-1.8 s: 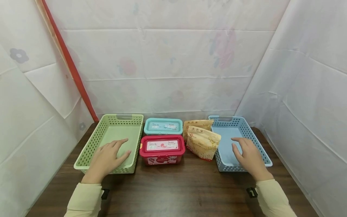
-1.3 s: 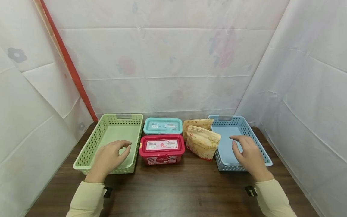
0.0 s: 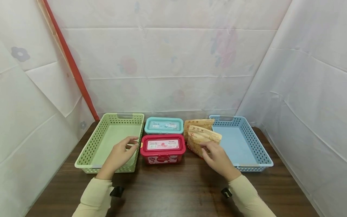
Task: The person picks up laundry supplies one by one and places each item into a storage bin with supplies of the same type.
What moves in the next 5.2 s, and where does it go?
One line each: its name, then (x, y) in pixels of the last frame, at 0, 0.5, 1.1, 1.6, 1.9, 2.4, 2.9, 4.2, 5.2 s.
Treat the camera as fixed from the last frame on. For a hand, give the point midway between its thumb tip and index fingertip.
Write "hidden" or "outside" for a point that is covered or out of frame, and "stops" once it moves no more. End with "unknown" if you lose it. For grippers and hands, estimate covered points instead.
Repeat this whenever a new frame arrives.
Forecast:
red laundry pod box: (163, 148) (163, 148) (163, 148) (163, 148) (162, 148) (163, 148) (163, 147) (150, 136) (133, 132)
left hand: (133, 141) (135, 143) (137, 144) (139, 144) (138, 143) (138, 143) (138, 140) (122, 127) (101, 124)
right hand: (196, 148) (186, 146) (180, 145) (179, 145) (178, 144) (178, 144) (179, 144) (170, 135) (152, 128)

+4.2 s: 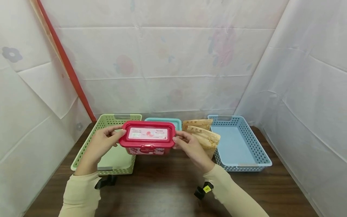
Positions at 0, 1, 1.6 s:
red laundry pod box: (148, 137) (130, 133) (121, 131)
left hand: (119, 129) (98, 125) (90, 124)
right hand: (168, 136) (150, 130) (142, 126)

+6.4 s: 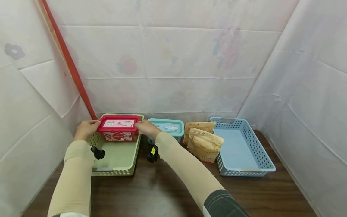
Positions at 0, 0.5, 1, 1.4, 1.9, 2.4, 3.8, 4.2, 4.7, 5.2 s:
right hand: (131, 128) (130, 124) (133, 121) (135, 119) (139, 122) (149, 127) (171, 134) (171, 139) stops

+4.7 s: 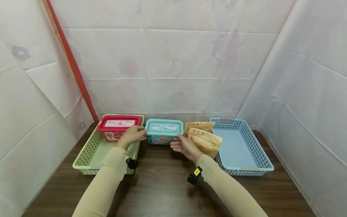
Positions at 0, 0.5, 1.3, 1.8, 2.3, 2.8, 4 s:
teal laundry pod box: (164, 131) (164, 132) (163, 134) (162, 140) (163, 146) stops
left hand: (141, 130) (141, 131) (140, 135) (139, 139) (138, 145) (139, 148) (138, 141)
right hand: (171, 137) (170, 137) (170, 141) (170, 146) (171, 154) (173, 157) (179, 145)

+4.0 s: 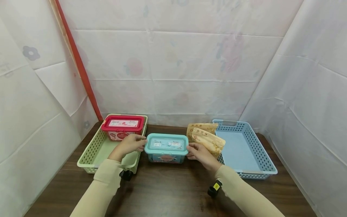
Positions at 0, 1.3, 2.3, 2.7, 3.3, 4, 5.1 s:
teal laundry pod box: (166, 148) (166, 148) (169, 151) (169, 151) (169, 151) (169, 146) (158, 141)
left hand: (142, 141) (143, 141) (145, 144) (145, 144) (146, 145) (144, 137) (133, 133)
right hand: (182, 146) (182, 145) (185, 148) (185, 148) (185, 148) (186, 144) (177, 138)

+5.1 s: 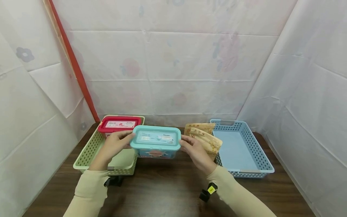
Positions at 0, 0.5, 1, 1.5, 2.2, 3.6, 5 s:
teal laundry pod box: (156, 142) (153, 139) (144, 136) (134, 134) (123, 133) (109, 135) (110, 141)
left hand: (130, 134) (125, 130) (116, 127) (105, 126) (94, 125) (79, 128) unknown
right hand: (174, 138) (172, 135) (164, 132) (155, 131) (145, 130) (128, 130) (127, 136)

